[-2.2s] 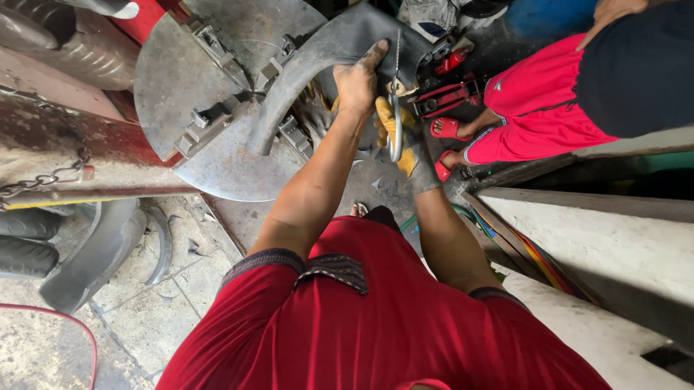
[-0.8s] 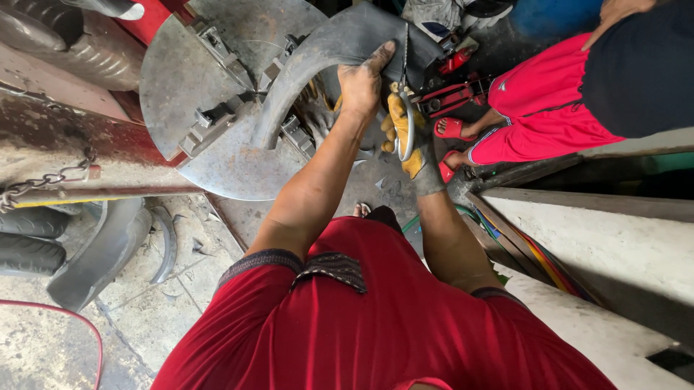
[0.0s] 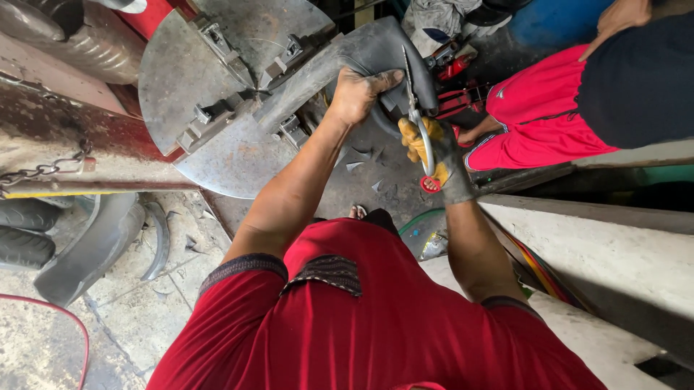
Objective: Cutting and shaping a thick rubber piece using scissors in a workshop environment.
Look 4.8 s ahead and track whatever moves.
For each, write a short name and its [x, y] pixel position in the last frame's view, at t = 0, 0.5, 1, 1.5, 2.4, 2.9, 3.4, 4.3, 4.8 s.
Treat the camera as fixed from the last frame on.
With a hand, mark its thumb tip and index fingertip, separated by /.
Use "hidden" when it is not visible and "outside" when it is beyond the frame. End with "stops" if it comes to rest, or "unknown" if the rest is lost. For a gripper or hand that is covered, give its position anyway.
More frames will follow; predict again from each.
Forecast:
large metal scissors: [415, 116] [419, 130] [415, 155] [410, 164] [388, 169] [382, 165] stops
gray rubber inner tube piece: [363, 54] [368, 63] [371, 89] [370, 100] [350, 104] [343, 101] [341, 102] [345, 107] [341, 103]
left hand: [402, 75]/[399, 73] [402, 98]/[401, 89] [421, 122]/[403, 124] [406, 148]/[398, 141] [372, 145]/[369, 127] [364, 144]/[363, 129] [359, 134]/[358, 122] [363, 149]/[359, 131] [366, 145]/[360, 131]
right hand: [408, 135]/[414, 137] [410, 139]/[412, 152] [397, 161]/[402, 174] [397, 169]/[399, 191] [375, 179]/[390, 191] [362, 171]/[374, 189] stops

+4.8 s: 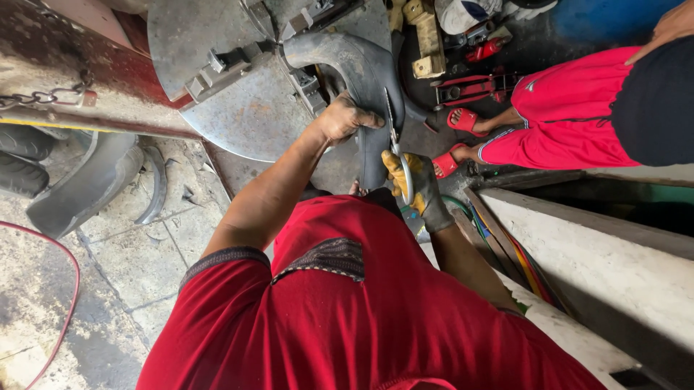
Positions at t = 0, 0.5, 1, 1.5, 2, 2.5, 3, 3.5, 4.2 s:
large metal scissors: [396, 147] [397, 144] [396, 145] [399, 141] [400, 129] [403, 127] [398, 124] [399, 125] [405, 102]
gray rubber inner tube piece: [367, 76] [372, 85] [374, 83] [377, 72] [375, 70] [382, 59] [377, 58] [379, 66] [379, 85]
left hand: [386, 126]/[381, 109] [389, 134]/[386, 123] [385, 109]/[379, 92] [389, 118]/[385, 92] [390, 117]/[389, 89] [390, 97]/[388, 76] [390, 110]/[389, 84] [392, 111]/[390, 85] [390, 64]/[384, 57]
right hand: [380, 155]/[386, 173] [384, 149]/[390, 169] [385, 152]/[387, 166] [380, 147]/[387, 166] [384, 134]/[389, 154] [393, 132]/[393, 156] [381, 128]/[385, 150] [385, 132]/[389, 150] [407, 110]/[379, 121]

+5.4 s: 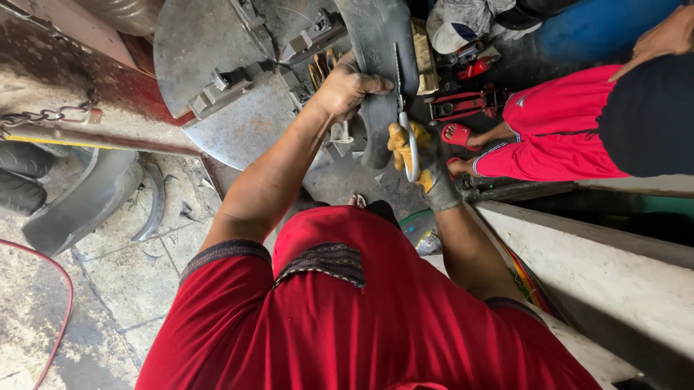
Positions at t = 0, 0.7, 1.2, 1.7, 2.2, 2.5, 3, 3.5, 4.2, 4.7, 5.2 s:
large metal scissors: [403, 117] [392, 132] [394, 119] [391, 125] [391, 123] [396, 118] [397, 117] [390, 119] [391, 112] stops
gray rubber inner tube piece: [380, 61] [374, 62] [377, 59] [377, 79] [375, 79] [377, 82] [377, 64] [371, 75] stops
left hand: [390, 90]/[387, 64] [380, 79]/[379, 56] [384, 88]/[382, 62] [377, 60]/[377, 49] [376, 64]/[375, 48] [378, 64]/[377, 49] [381, 78]/[380, 61] [375, 50]/[372, 42] [380, 56]/[378, 47] [375, 46]/[363, 37] [379, 36]/[376, 31]
right hand: [396, 130]/[397, 144] [382, 150]/[397, 156] [376, 127]/[391, 146] [377, 134]/[387, 155] [376, 132]/[383, 149] [390, 129]/[388, 141] [382, 122]/[387, 148] [375, 130]/[386, 149] [379, 126]/[390, 139] [378, 119]/[384, 144] [388, 123]/[384, 135]

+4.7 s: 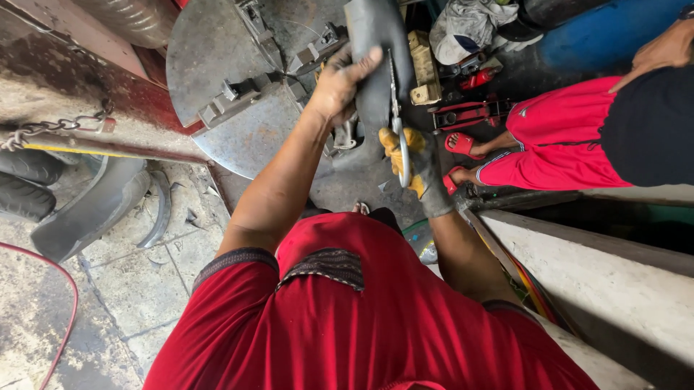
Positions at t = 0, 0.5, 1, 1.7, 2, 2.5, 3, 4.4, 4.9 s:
large metal scissors: [397, 121] [396, 122] [404, 111] [412, 104] [415, 110] [427, 110] [436, 109] [399, 64] outside
gray rubber inner tube piece: [377, 87] [380, 89] [386, 82] [388, 83] [386, 83] [393, 89] [398, 91] [356, 60] [272, 9]
left hand: [380, 59]/[368, 50] [383, 49]/[381, 44] [394, 42]/[388, 40] [406, 55]/[403, 53] [397, 50]/[396, 48] [412, 54]/[390, 62] [424, 61]/[403, 65] [383, 40]/[365, 41] outside
right hand: [383, 129]/[388, 153] [392, 133]/[388, 144] [394, 127]/[392, 130] [404, 131]/[406, 130] [404, 126]/[409, 132] [417, 134]/[431, 144] [423, 123]/[443, 135] [392, 88]/[393, 91] [315, 25]/[357, 33]

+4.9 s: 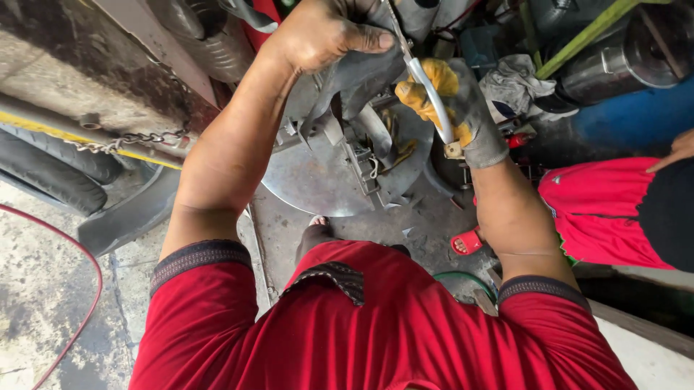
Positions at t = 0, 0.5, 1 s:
large metal scissors: [415, 68] [368, 73] [379, 203]
gray rubber inner tube piece: [363, 71] [312, 71] [157, 178]
left hand: [390, 46]/[390, 42] [329, 50]/[324, 45] [83, 164]/[82, 176]
right hand: [398, 88]/[430, 98] [370, 100]/[371, 95] [380, 230]/[381, 227]

